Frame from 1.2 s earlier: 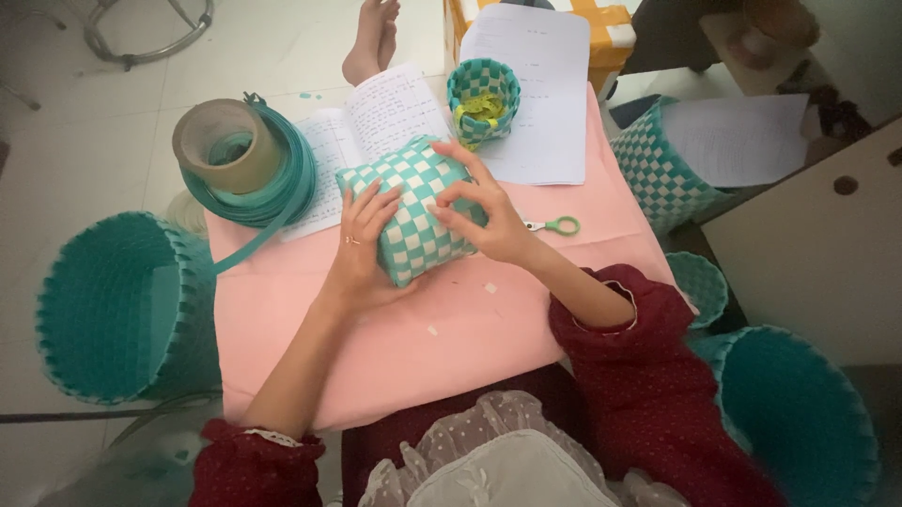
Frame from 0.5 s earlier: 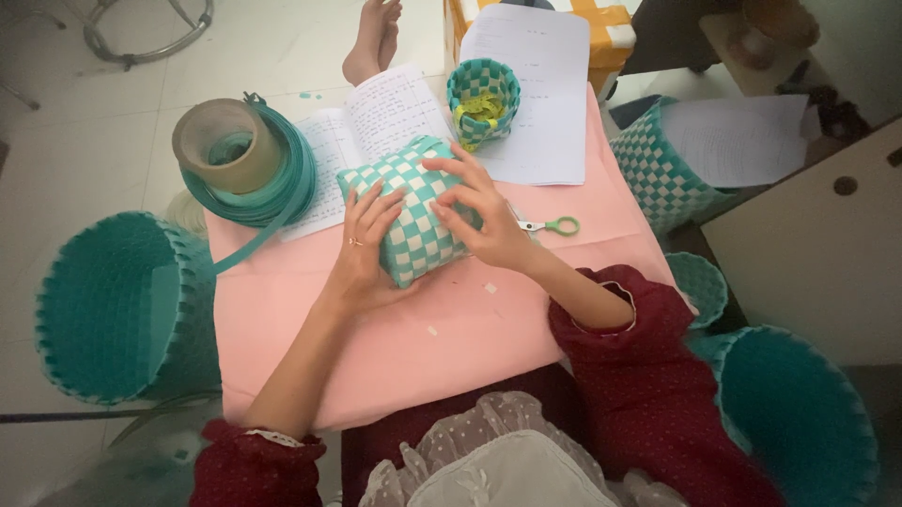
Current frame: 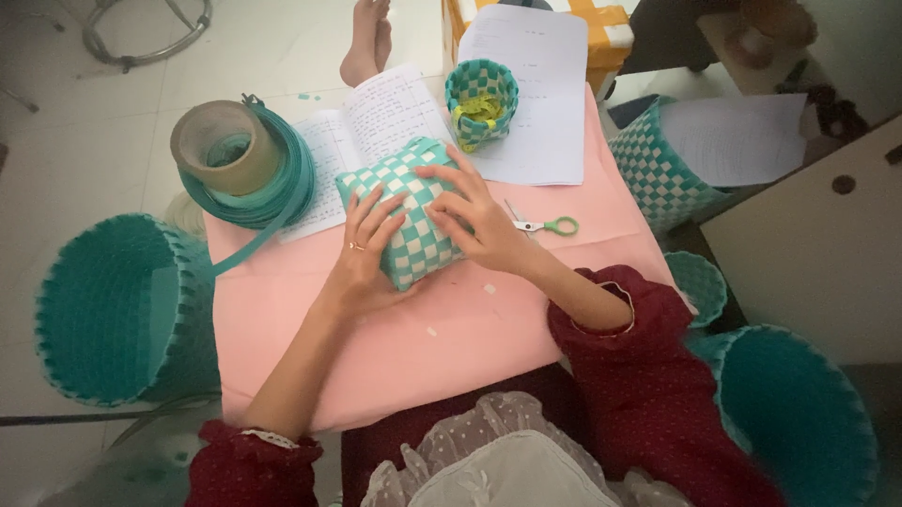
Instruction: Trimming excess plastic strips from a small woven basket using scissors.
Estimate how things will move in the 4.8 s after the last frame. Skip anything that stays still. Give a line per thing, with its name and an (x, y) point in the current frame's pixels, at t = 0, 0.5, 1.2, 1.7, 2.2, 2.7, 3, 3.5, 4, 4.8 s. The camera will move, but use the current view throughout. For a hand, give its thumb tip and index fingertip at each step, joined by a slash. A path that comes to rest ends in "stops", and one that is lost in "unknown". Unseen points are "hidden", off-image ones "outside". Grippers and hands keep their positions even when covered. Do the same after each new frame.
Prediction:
left hand: (438, 270)/(405, 207) (432, 266)/(399, 201) (435, 268)/(396, 198) (433, 266)/(396, 196) (433, 268)/(398, 198) (438, 264)/(396, 195) (439, 267)/(405, 205) (427, 262)/(382, 189) stops
right hand: (429, 214)/(435, 219) (430, 213)/(429, 213) (425, 226)/(431, 213) (434, 222)/(443, 213) (425, 225)/(431, 216) (433, 221)/(455, 140) (432, 228)/(456, 139) (480, 154)/(452, 144) (444, 178)/(460, 216) (456, 183)/(463, 212)

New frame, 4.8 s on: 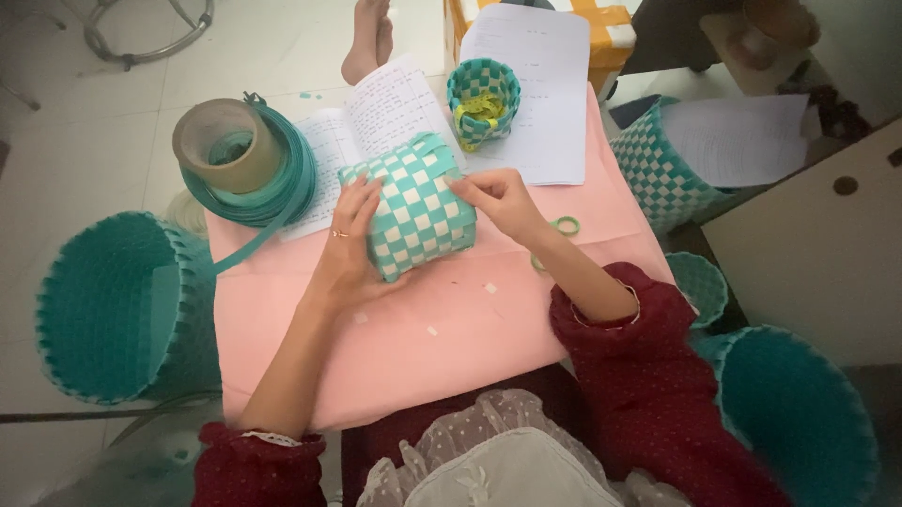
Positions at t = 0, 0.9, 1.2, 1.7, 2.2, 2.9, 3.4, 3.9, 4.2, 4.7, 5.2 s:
left hand: (424, 265)/(382, 191) (422, 269)/(390, 208) (422, 266)/(389, 208) (421, 267)/(390, 209) (422, 265)/(389, 208) (421, 267)/(387, 209) (421, 276)/(383, 208) (412, 243)/(380, 226) (416, 243)/(390, 233) (420, 244)/(384, 226) (394, 226)/(385, 236)
right hand: (457, 182)/(464, 211) (450, 181)/(468, 219) (450, 181)/(469, 220) (453, 177)/(472, 220) (454, 177)/(473, 221) (464, 175)/(479, 217) (454, 183)/(475, 221) (450, 184)/(467, 225) (451, 183)/(470, 226) (454, 180)/(469, 225) (447, 189)/(458, 228)

